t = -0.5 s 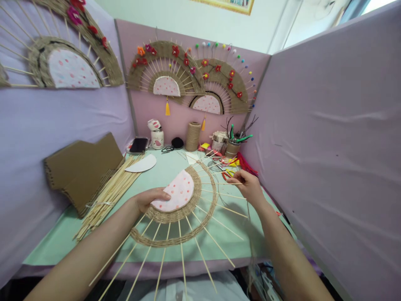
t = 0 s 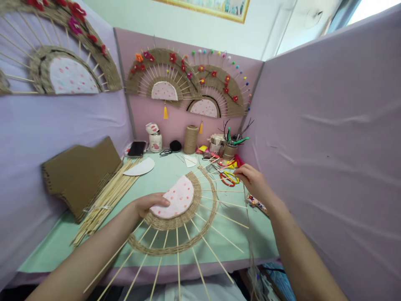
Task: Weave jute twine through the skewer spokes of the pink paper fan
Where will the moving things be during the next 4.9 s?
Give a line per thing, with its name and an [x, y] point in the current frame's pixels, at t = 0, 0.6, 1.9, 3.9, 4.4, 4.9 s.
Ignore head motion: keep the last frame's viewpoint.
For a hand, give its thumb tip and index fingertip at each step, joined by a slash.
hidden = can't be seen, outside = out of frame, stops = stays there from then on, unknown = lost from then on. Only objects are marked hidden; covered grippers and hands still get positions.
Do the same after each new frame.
pink paper fan with skewer spokes: [182, 210] [184, 212] [172, 222] [156, 216] [156, 219] [160, 219]
loose jute twine strand: [242, 184] [212, 177] [208, 190] [239, 220] hidden hidden
left hand: [169, 206]/[177, 204] [171, 209]/[179, 206] [173, 173]/[182, 169] [145, 168]/[153, 160] [148, 168]/[153, 160] [151, 170]/[158, 164]
right hand: [238, 173]/[234, 176] [210, 175]/[210, 175] [200, 193]/[201, 192] [236, 283]/[243, 297] unknown

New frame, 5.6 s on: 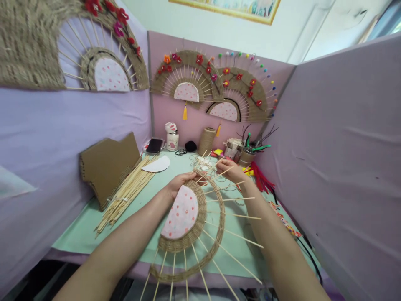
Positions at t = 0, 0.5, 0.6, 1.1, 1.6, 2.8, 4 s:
loose jute twine strand: [211, 170] [206, 164] [206, 165] [206, 164] [212, 170] [212, 171] [220, 181]
right hand: [216, 164]/[218, 167] [209, 156]/[210, 158] [208, 155]/[210, 156] [207, 152]/[209, 153] [207, 153]/[208, 156] [198, 160]/[200, 160] [208, 191]/[206, 193]

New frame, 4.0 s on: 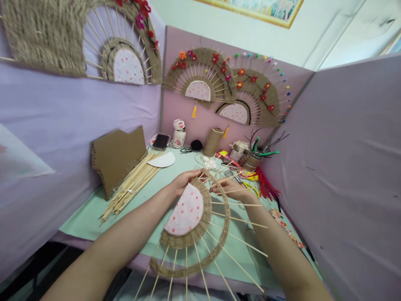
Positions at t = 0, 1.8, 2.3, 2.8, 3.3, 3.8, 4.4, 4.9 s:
pink paper fan with skewer spokes: [197, 221] [198, 222] [197, 220] [198, 221] [196, 221] [195, 223] [190, 224] [190, 227]
loose jute twine strand: [227, 182] [246, 208] [244, 208] [249, 212] [229, 175] [228, 181] [219, 176] [219, 176]
left hand: [202, 173]/[206, 170] [203, 175]/[208, 169] [202, 175]/[207, 169] [202, 173]/[207, 166] [202, 171]/[206, 165] [201, 171]/[203, 166] [196, 166]/[200, 167] [198, 167]/[201, 169]
right hand: [213, 191]/[211, 193] [209, 166]/[209, 163] [238, 145]/[233, 145] [266, 167]/[267, 163] [215, 175]/[214, 169] [209, 185]/[207, 186] [222, 176]/[220, 177] [233, 171]/[230, 169]

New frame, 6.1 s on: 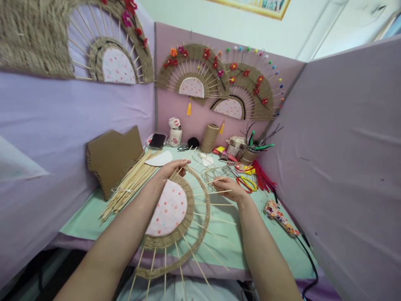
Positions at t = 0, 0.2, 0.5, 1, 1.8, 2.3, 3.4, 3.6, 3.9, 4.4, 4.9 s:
pink paper fan with skewer spokes: [179, 220] [178, 219] [175, 218] [172, 214] [173, 222] [191, 189] [186, 177] stops
loose jute twine strand: [213, 176] [213, 176] [214, 176] [213, 176] [219, 179] [223, 175] [219, 176] [219, 179] [224, 178] stops
left hand: [187, 162]/[189, 161] [185, 161]/[186, 160] [182, 160]/[183, 160] [176, 155]/[176, 155] [168, 188]/[168, 187] [185, 164]/[185, 162] [174, 156]/[176, 155] [172, 155]/[174, 154] stops
right hand: [214, 183]/[214, 185] [218, 178]/[216, 180] [222, 171]/[222, 175] [218, 174]/[215, 177] [209, 197]/[203, 196] [233, 167]/[232, 172] [216, 179]/[213, 177] [222, 175]/[219, 174] [234, 167]/[233, 170] [239, 167]/[239, 172] [238, 167]/[238, 173]

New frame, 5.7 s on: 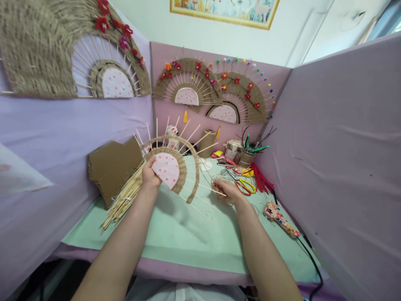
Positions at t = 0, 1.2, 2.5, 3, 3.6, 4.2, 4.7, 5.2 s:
pink paper fan with skewer spokes: [174, 166] [182, 171] [175, 168] [175, 168] [176, 168] [181, 170] [187, 164] [170, 154]
loose jute twine strand: [218, 181] [236, 198] [225, 184] [226, 184] [228, 185] [234, 193] stops
left hand: [156, 158]/[159, 154] [167, 161]/[170, 160] [160, 159]/[161, 158] [160, 159]/[161, 158] [160, 159]/[161, 157] [167, 162]/[168, 160] [189, 173]/[196, 166] [176, 165]/[181, 156]
right hand: [214, 181]/[213, 186] [214, 175]/[211, 172] [229, 170]/[228, 172] [231, 171]/[230, 173] [205, 190]/[202, 195] [208, 180]/[204, 174] unknown

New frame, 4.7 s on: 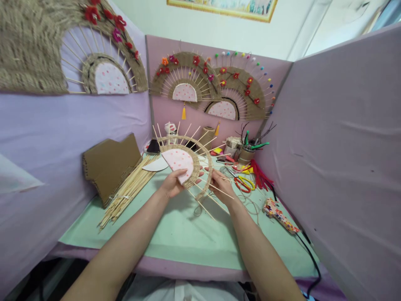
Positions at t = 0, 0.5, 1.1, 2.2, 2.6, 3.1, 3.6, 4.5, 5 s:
pink paper fan with skewer spokes: [185, 162] [168, 152] [162, 148] [171, 150] [167, 148] [165, 149] [184, 163] [194, 173] [192, 172]
loose jute twine strand: [232, 190] [232, 189] [222, 189] [227, 184] [225, 180] [235, 203] [241, 207] [247, 211] [247, 212]
left hand: [188, 171]/[194, 164] [174, 163]/[180, 154] [171, 160]/[176, 154] [179, 162]/[178, 157] [178, 161]/[176, 155] [177, 160]/[174, 154] [189, 170]/[192, 166] [206, 190]/[211, 187] [202, 192]/[213, 190]

